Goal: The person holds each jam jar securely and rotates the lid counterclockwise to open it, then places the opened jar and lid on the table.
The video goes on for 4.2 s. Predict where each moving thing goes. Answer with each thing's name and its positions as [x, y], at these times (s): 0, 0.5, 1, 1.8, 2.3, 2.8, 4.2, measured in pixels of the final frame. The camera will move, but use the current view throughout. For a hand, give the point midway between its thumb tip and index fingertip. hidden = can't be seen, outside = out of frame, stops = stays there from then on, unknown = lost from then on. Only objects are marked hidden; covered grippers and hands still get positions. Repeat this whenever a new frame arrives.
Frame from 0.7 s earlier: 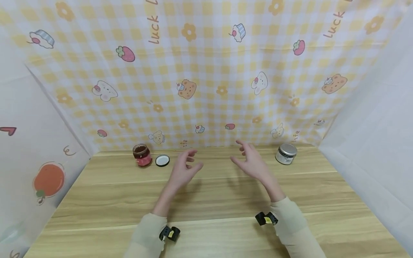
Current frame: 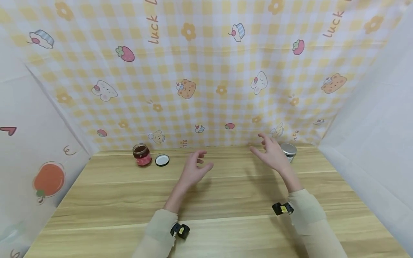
glass jam jar with white label: [289, 157] [289, 157] [289, 157] [283, 156] [282, 156] [278, 159] [271, 163]
silver metal jar lid: [288, 149] [288, 149] [288, 149] [286, 148] [284, 149] [280, 152] [272, 156]
left hand: [208, 159] [215, 159] [223, 159] [234, 161] [240, 161] [249, 162] [267, 166]
right hand: [253, 141] [268, 140] [280, 143] [284, 145] [282, 147] [278, 153] [271, 156]

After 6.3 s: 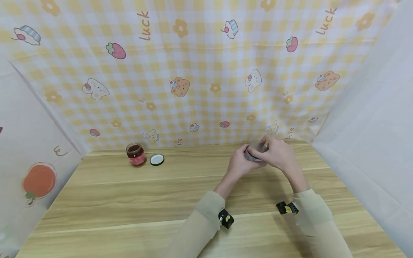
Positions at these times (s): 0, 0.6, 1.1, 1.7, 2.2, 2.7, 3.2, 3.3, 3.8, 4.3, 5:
glass jam jar with white label: [255, 154] [249, 156] [244, 157] [236, 159] [229, 160] [222, 160] [212, 162] [210, 163] [206, 165] [206, 165] [205, 169]
silver metal jar lid: [257, 149] [251, 150] [247, 152] [240, 153] [232, 154] [225, 154] [215, 157] [213, 158] [210, 160] [209, 161] [208, 164]
left hand: [259, 155] [255, 157] [249, 157] [242, 159] [234, 160] [228, 161] [217, 163] [215, 163] [211, 166] [210, 167] [210, 173]
right hand: [255, 148] [249, 149] [243, 151] [236, 153] [227, 154] [221, 155] [210, 158] [208, 159] [205, 161] [203, 161] [203, 164]

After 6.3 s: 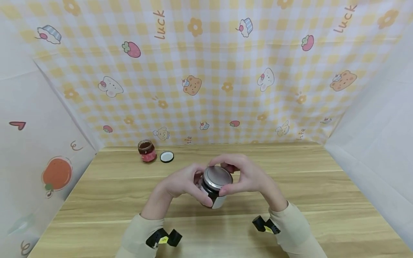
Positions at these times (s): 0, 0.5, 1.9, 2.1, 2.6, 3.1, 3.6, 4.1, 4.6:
glass jam jar with white label: [215, 189] [214, 185] [210, 164] [211, 165] [210, 168] [210, 172] [212, 178] [212, 180] [211, 176]
silver metal jar lid: [218, 177] [216, 175] [218, 159] [219, 161] [220, 165] [219, 169] [219, 174] [221, 170] [225, 160]
left hand: [214, 194] [214, 190] [215, 166] [215, 167] [216, 171] [218, 175] [216, 187] [215, 187] [214, 182]
right hand: [211, 180] [214, 175] [214, 159] [214, 161] [214, 167] [214, 170] [213, 176] [215, 172] [221, 162]

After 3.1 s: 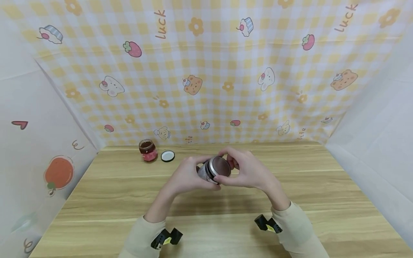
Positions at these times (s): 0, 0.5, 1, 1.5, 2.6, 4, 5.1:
glass jam jar with white label: [211, 171] [213, 177] [213, 179] [212, 175] [202, 157] [184, 150] [185, 150]
silver metal jar lid: [220, 168] [220, 173] [221, 169] [225, 160] [231, 151] [223, 151] [215, 149]
left hand: [219, 174] [216, 186] [216, 186] [215, 181] [205, 158] [186, 149] [186, 150]
right hand: [215, 170] [214, 175] [216, 171] [222, 161] [227, 149] [221, 152] [213, 151]

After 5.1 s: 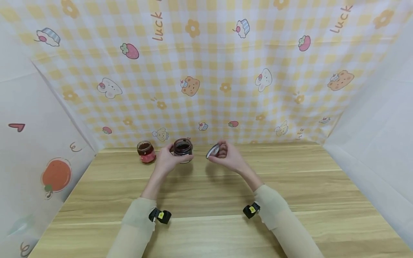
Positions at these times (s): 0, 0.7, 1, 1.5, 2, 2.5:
silver metal jar lid: [214, 150] [210, 157] [208, 159] [206, 159] stops
right hand: [211, 152] [207, 158] [205, 160] stops

